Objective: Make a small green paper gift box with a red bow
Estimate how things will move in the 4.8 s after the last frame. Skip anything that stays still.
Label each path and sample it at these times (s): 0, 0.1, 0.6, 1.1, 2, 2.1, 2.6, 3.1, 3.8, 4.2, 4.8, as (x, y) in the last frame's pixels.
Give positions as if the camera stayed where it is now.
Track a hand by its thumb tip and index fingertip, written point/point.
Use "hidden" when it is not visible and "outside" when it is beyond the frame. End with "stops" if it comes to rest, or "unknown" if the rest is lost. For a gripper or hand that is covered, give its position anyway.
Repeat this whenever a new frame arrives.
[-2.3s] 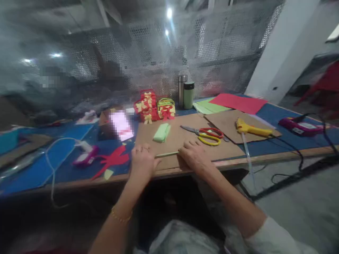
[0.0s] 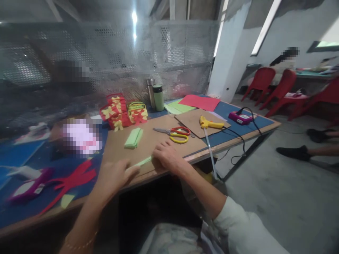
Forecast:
narrow green paper strip: (143, 162) (144, 162) (150, 156) (154, 152) (153, 154) stops
yellow hot glue gun: (209, 123) (209, 123) (209, 123) (207, 124) (181, 150) (179, 150) (176, 150) (179, 148) (179, 146) (176, 149) (181, 145)
left hand: (135, 167)/(127, 177) (136, 165)/(129, 172) (138, 159)/(137, 163) (143, 157)/(146, 156) (141, 158)/(148, 155) stops
right hand: (155, 156)/(154, 158) (154, 157)/(154, 157) (192, 133)/(183, 129) (209, 126)/(207, 126) (186, 155)/(175, 150) (184, 155)/(174, 152) (180, 153)/(177, 155) (183, 152)/(176, 151) (184, 150)/(183, 155) (180, 152)/(181, 158) (185, 150)/(185, 155)

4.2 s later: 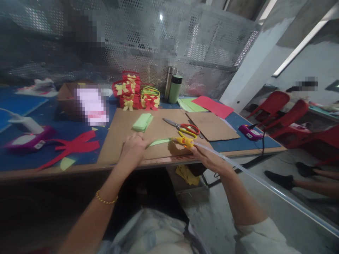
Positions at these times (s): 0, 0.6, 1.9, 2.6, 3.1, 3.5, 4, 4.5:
narrow green paper strip: (156, 143) (157, 142) (156, 143) (154, 144) (153, 144) (152, 145) (151, 145) (149, 146)
yellow hot glue gun: (186, 143) (191, 140) (181, 143) (179, 143) (172, 145) (169, 146) (163, 148) (155, 149)
left hand: (144, 143)/(154, 140) (144, 143)/(154, 140) (143, 144)/(154, 140) (145, 143)/(148, 139) (145, 142)/(146, 143) (145, 143)/(146, 143) (128, 148)/(130, 150) (128, 147)/(131, 150)
right hand: (190, 147)/(187, 153) (195, 146)/(191, 151) (185, 148)/(181, 152) (183, 148)/(179, 151) (177, 150)/(173, 152) (173, 151)/(169, 154) (167, 152)/(165, 156) (160, 152)/(159, 155)

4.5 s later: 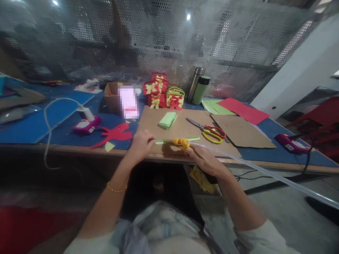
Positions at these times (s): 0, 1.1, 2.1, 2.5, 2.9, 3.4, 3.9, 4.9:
narrow green paper strip: (173, 141) (175, 140) (175, 140) (175, 140) (176, 140) (173, 137) (180, 139) (176, 139)
yellow hot glue gun: (182, 143) (177, 144) (178, 144) (181, 145) (188, 148) (247, 134) (243, 134) (250, 135)
left hand: (154, 140)/(156, 142) (154, 140)/(156, 143) (154, 140)/(156, 143) (152, 141)/(159, 138) (150, 144)/(160, 143) (149, 145)/(158, 145) (155, 142)/(165, 141) (165, 142)/(166, 143)
right hand: (186, 147)/(182, 151) (181, 148)/(179, 155) (183, 149)/(179, 154) (186, 150)/(182, 154) (192, 152)/(189, 159) (251, 138)/(238, 144) (248, 137)/(246, 133) (188, 144)/(182, 144)

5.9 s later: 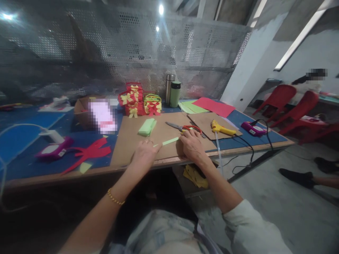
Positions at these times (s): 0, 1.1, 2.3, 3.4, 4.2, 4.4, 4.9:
narrow green paper strip: (167, 143) (162, 132) (172, 141) stops
yellow hot glue gun: (221, 129) (221, 129) (221, 129) (220, 128) (187, 141) (178, 143) (174, 144)
folded green paper box: (147, 127) hidden (147, 141) stops
right hand: (182, 141)/(178, 142) (173, 136)/(172, 138) (186, 143)/(184, 146) (224, 131)/(220, 126) (190, 146)/(193, 156) (181, 146)/(188, 158) (177, 147)/(187, 157)

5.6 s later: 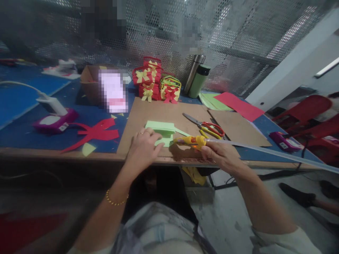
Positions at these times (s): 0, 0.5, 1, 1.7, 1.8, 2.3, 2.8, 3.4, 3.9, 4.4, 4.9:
narrow green paper strip: (186, 134) (186, 134) (186, 134) (186, 134) (186, 134) (196, 142) (195, 149) (185, 142) stops
yellow hot glue gun: (195, 141) (193, 141) (210, 139) (242, 132) (244, 133) (249, 135) stops
left hand: (161, 143)/(160, 140) (161, 143)/(161, 139) (161, 143)/(161, 139) (160, 142)/(160, 139) (160, 141)/(159, 138) (160, 141)/(159, 138) (160, 140)/(159, 138) (161, 142)/(160, 138) (162, 142)/(164, 139) (162, 142)/(167, 139) (161, 143)/(167, 140)
right hand: (199, 145)/(207, 159) (196, 145)/(205, 158) (213, 148)/(207, 155) (246, 137)/(243, 132) (246, 134)/(244, 129) (187, 152)/(186, 140) (205, 153)/(202, 159) (192, 140)/(184, 140) (190, 141)/(187, 142) (189, 139)/(185, 140) (188, 139)/(185, 139)

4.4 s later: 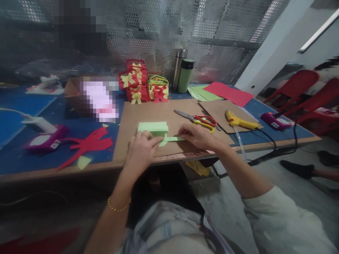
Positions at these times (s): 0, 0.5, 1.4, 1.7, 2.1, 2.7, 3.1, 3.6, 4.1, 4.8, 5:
narrow green paper strip: (181, 138) (182, 139) (181, 138) (181, 138) (181, 138) (186, 137) (186, 138) (187, 137) (187, 137) (190, 137) (190, 136)
right hand: (183, 135)/(179, 137) (182, 135)/(179, 136) (181, 135)/(179, 136) (181, 136)/(179, 136) (181, 137)/(179, 135) (168, 146)/(166, 143) (167, 147)/(167, 146) (167, 147)/(168, 145) (168, 146)/(169, 146) (176, 140)/(172, 141) (180, 137)/(175, 139)

